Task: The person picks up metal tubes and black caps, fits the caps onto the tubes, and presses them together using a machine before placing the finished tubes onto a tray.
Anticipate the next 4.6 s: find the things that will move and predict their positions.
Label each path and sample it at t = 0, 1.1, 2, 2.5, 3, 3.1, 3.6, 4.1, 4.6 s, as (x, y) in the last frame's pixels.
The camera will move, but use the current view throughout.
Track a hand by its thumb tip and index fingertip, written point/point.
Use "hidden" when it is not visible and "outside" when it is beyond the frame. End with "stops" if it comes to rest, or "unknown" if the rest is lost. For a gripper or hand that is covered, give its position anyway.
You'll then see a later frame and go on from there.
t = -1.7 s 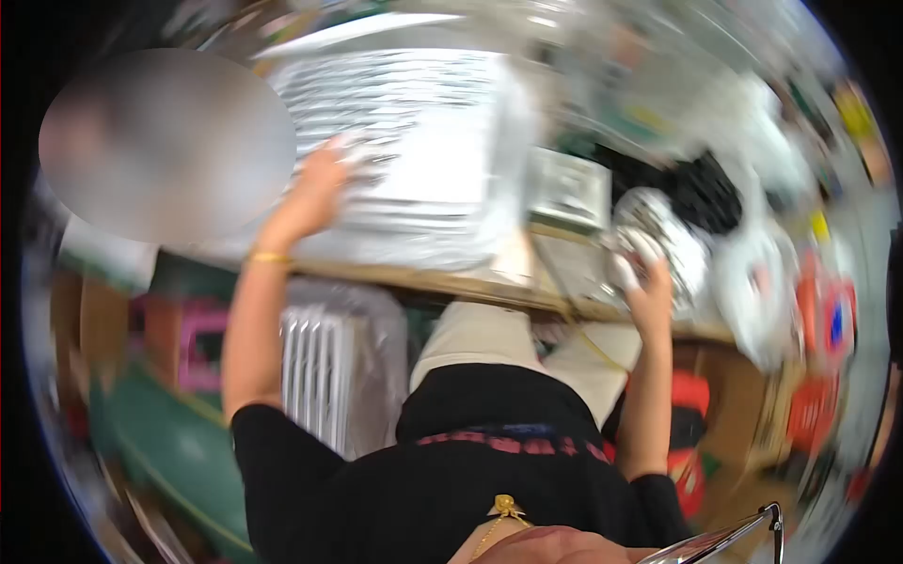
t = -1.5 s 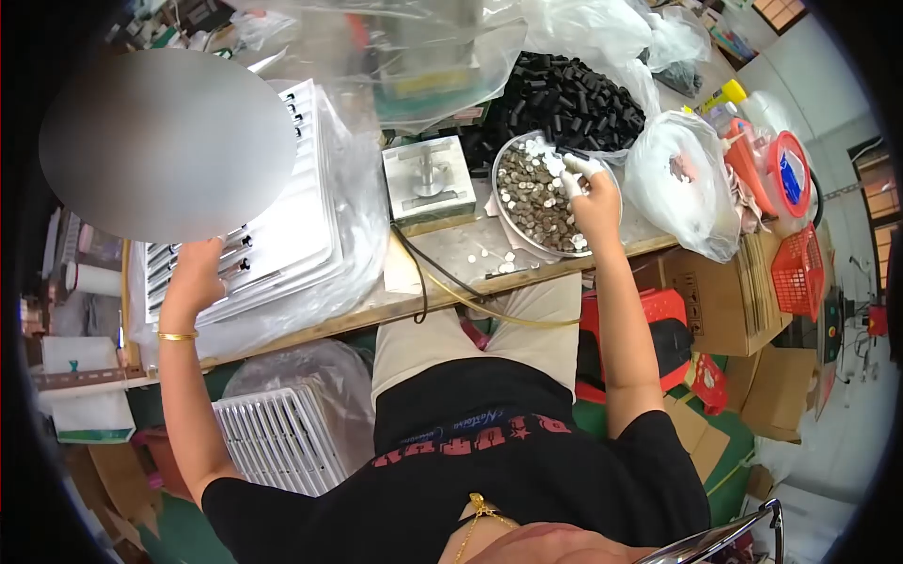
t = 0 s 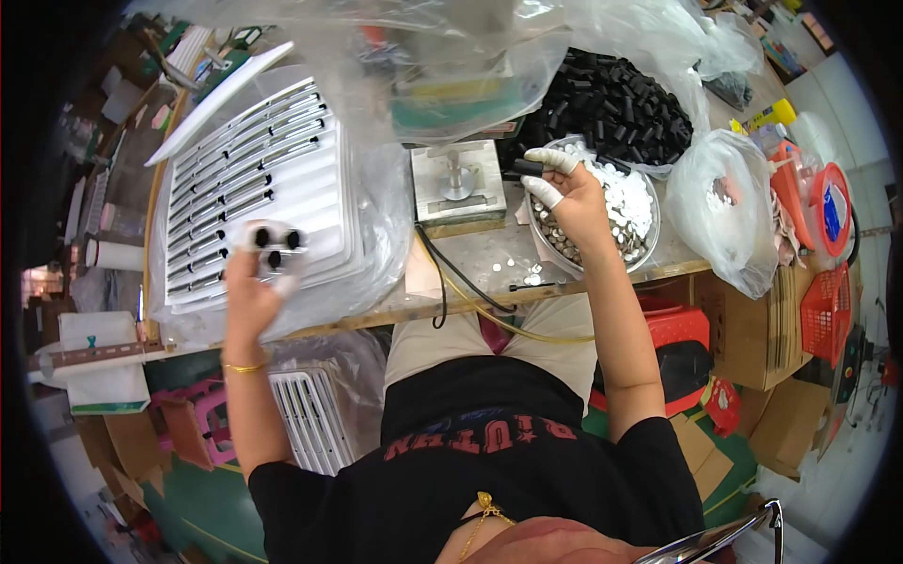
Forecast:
bunch of silver metal tubes: (277, 245) (418, 245) (439, 250) (430, 246) (428, 236) stops
black plastic cap: (528, 166) (459, 160) stops
left hand: (295, 258)/(281, 230) (431, 240)/(430, 228) (454, 241)/(454, 228) (450, 236)/(445, 223) (447, 236)/(447, 226) (445, 237)/(446, 226) (448, 236)/(449, 227) (449, 233)/(449, 223) (453, 232)/(449, 219)
right hand: (527, 178)/(528, 153) (522, 185)/(527, 167) (611, 197)/(602, 186) (604, 187)/(602, 178) (472, 153)/(475, 153) (469, 153)/(471, 152) (466, 146)/(466, 131) (474, 155)/(478, 142) (481, 177)/(476, 154)

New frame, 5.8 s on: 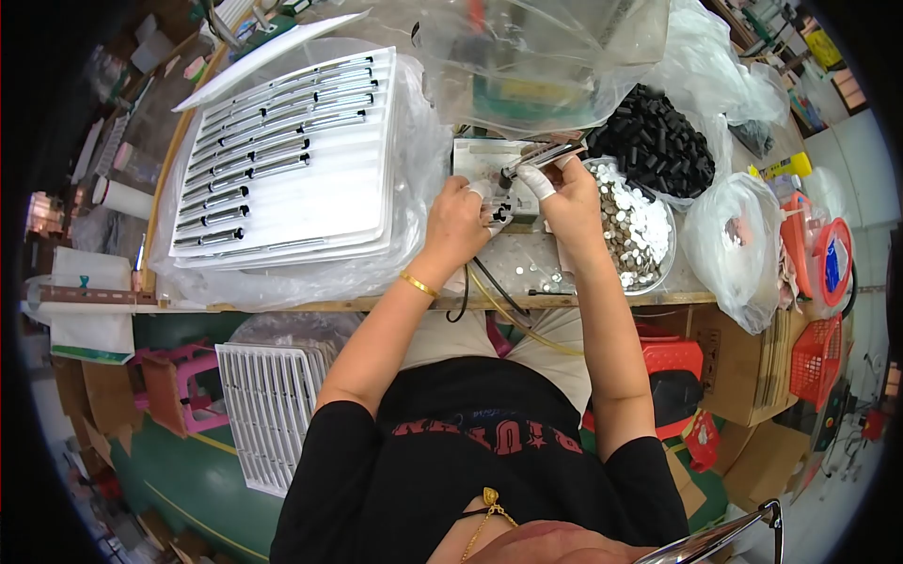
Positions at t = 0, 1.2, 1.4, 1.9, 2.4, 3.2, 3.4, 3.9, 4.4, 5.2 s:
bunch of silver metal tubes: (497, 213) (467, 211) (469, 184) (490, 170) (489, 207) (463, 234) (454, 238) (469, 240) stops
black plastic cap: hidden hidden hidden hidden (642, 165) (514, 168) stops
silver metal tube: (547, 155) (500, 162) (501, 167) (510, 162) hidden hidden hidden hidden hidden hidden
left hand: (483, 214)/(481, 199) (481, 213)/(471, 197) (494, 186)/(478, 169) (519, 182)/(505, 158) (521, 197)/(510, 174) (495, 244)/(483, 223) (484, 245)/(473, 224) (498, 249)/(489, 229) unknown
right hand: (519, 171)/(529, 151) (505, 182)/(517, 156) (503, 191)/(511, 168) (588, 180)/(594, 161) (639, 173)/(640, 168) (535, 186)/(536, 158) (623, 199)/(624, 190) (635, 220)/(633, 213) (638, 223)/(634, 212) (624, 216)/(626, 213)

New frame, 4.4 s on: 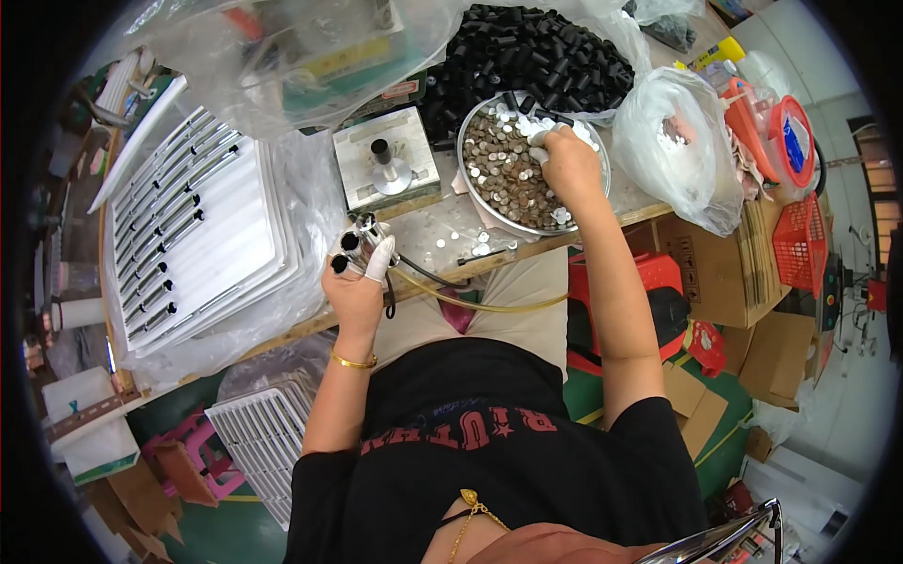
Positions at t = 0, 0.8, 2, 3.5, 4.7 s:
bunch of silver metal tubes: (358, 242) (358, 243) (355, 237) (377, 218) (354, 212)
silver metal tube: hidden hidden (373, 232) (485, 101) (402, 137)
right hand: (550, 156)/(543, 145) (531, 154)/(534, 149) (375, 139)/(375, 132) (465, 142)/(464, 126) (386, 165)/(388, 147)

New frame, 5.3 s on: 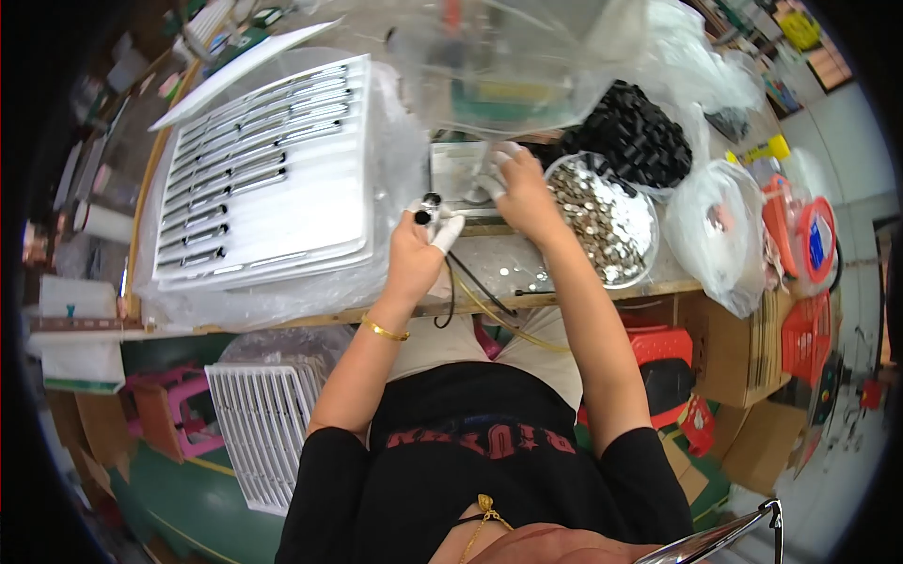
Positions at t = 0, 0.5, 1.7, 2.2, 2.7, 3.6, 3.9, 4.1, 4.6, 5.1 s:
bunch of silver metal tubes: (427, 213) (431, 222) (464, 200) (466, 206) (471, 216) (454, 240) (455, 241) (456, 242) (465, 243) (454, 261)
black plastic cap: hidden hidden (605, 155) (531, 162) (491, 174) stops
left hand: (459, 221)/(445, 211) (463, 228)/(454, 218) (485, 211)/(465, 174) (484, 220)/(464, 197) (494, 231)/(476, 216) (477, 252)/(457, 219) (479, 254)/(458, 220) (481, 252)/(463, 222) (487, 255)/(467, 221) (466, 247)/(470, 232)
right hand: (481, 181)/(484, 156) (475, 190)/(485, 175) (594, 163)/(601, 156) (528, 178)/(529, 154) (488, 190)/(494, 165) (620, 243)/(620, 230) (620, 242)/(620, 233) (618, 244)/(619, 236) (527, 185)/(526, 173) (516, 195)/(495, 171)

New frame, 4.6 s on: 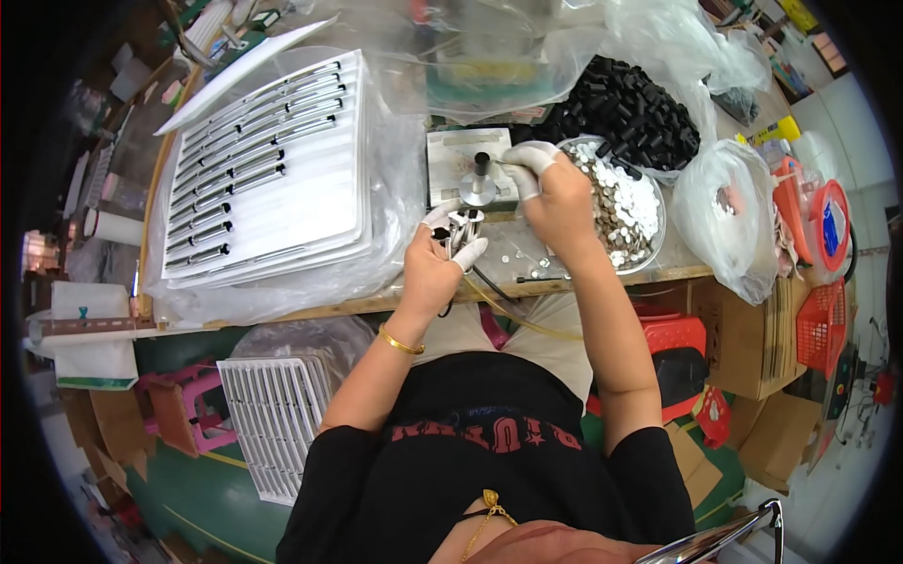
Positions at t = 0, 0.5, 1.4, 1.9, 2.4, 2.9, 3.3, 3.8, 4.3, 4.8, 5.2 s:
bunch of silver metal tubes: (459, 231) (447, 249) (460, 228) (450, 222) (436, 210) (426, 194) (494, 131) (339, 402) (326, 489) (170, 251) (171, 116)
silver metal tube: hidden (460, 244) (560, 133) (522, 136) (479, 156) (475, 149) hidden hidden hidden hidden hidden
left hand: (481, 243)/(461, 209) (457, 235)/(464, 220) (478, 245)/(477, 217) (471, 237)/(468, 210) (460, 219)/(455, 199) (449, 188)/(435, 171) (511, 164)/(496, 150) (353, 419)/(345, 401) (340, 489)/(322, 479) (176, 232)/(178, 240) (190, 101)/(188, 107)
right hand: (517, 169)/(514, 157) (506, 180)/(483, 157) (527, 155)/(533, 130) (495, 160)/(496, 131) (486, 179)/(482, 152) (483, 167)/(490, 135) (497, 188)/(505, 153) (507, 184)/(511, 152) (499, 209)/(497, 179) (435, 311)/(427, 315) (428, 311)/(426, 308)

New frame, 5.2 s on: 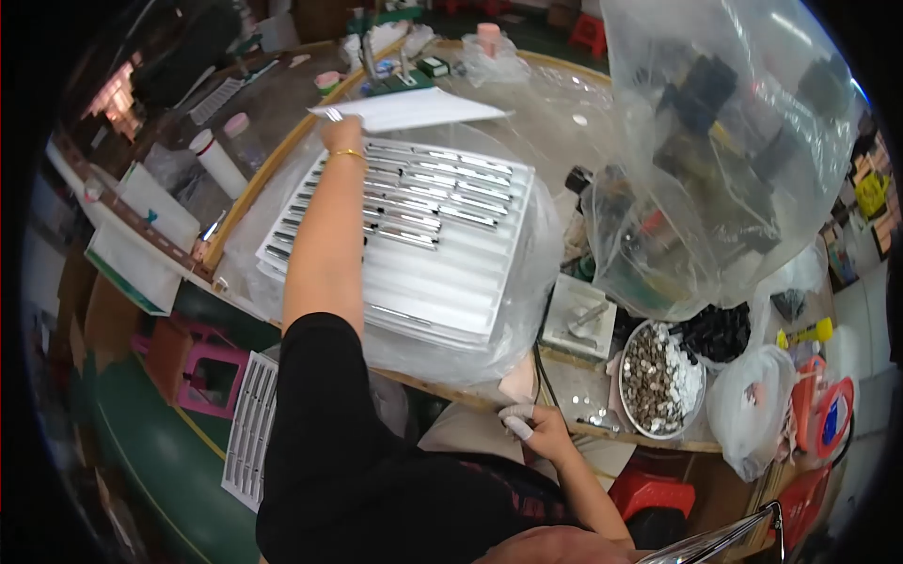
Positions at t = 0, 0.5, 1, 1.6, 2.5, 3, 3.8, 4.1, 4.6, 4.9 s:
bunch of silver metal tubes: (333, 116) (188, 453) (280, 541) (283, 540) (318, 407) (330, 412) hidden hidden hidden hidden
white grooved plastic tray: (409, 110) (215, 319) (277, 448) (282, 451) (276, 463) (276, 463) (276, 463) hidden hidden hidden
left hand: (357, 115)/(351, 118) (191, 435)/(186, 427) (283, 532)/(273, 531) (287, 532)/(276, 530) (328, 403)/(307, 404) (317, 418)/(293, 410) (493, 218)/(490, 191) (480, 219)/(474, 199) (473, 225)/(474, 210) (486, 221)/(492, 211)
right hand: (506, 420)/(503, 417) (507, 423)/(502, 416) (508, 422)/(501, 413) (507, 422)/(502, 413) (524, 445)/(521, 435) (522, 442)/(519, 433) (560, 446)/(559, 434) (643, 370)/(645, 361) (642, 311)/(649, 306) (648, 321)/(656, 307)

